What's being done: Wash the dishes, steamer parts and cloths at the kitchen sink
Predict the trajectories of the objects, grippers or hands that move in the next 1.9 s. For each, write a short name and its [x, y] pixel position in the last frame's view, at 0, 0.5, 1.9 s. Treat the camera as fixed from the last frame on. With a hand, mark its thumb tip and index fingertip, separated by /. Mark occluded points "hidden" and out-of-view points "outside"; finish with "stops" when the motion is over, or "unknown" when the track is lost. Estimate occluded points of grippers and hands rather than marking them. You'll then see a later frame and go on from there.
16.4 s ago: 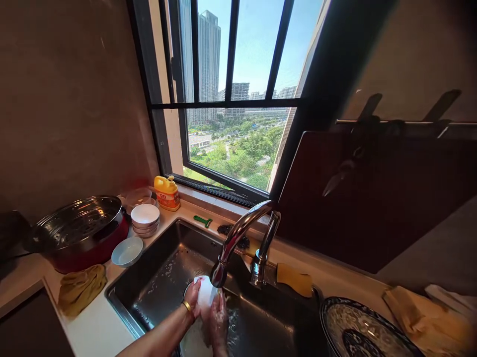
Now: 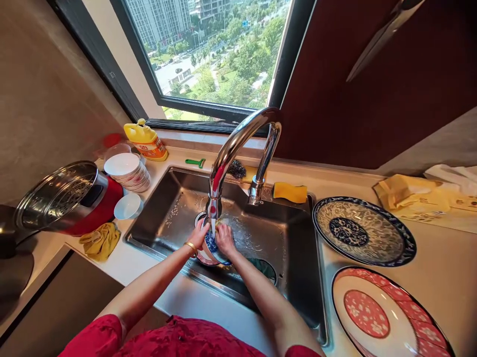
yellow-green dishcloth: [219, 229] [229, 221] [224, 210]
right hand: [214, 234]/[210, 231] [229, 227]/[224, 227] [224, 211]/[222, 211]

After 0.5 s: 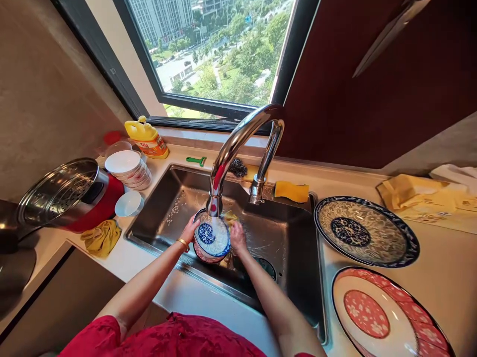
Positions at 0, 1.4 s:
yellow-green dishcloth: [230, 220] [225, 209]
right hand: [230, 226]/[225, 226] [225, 210]/[223, 210]

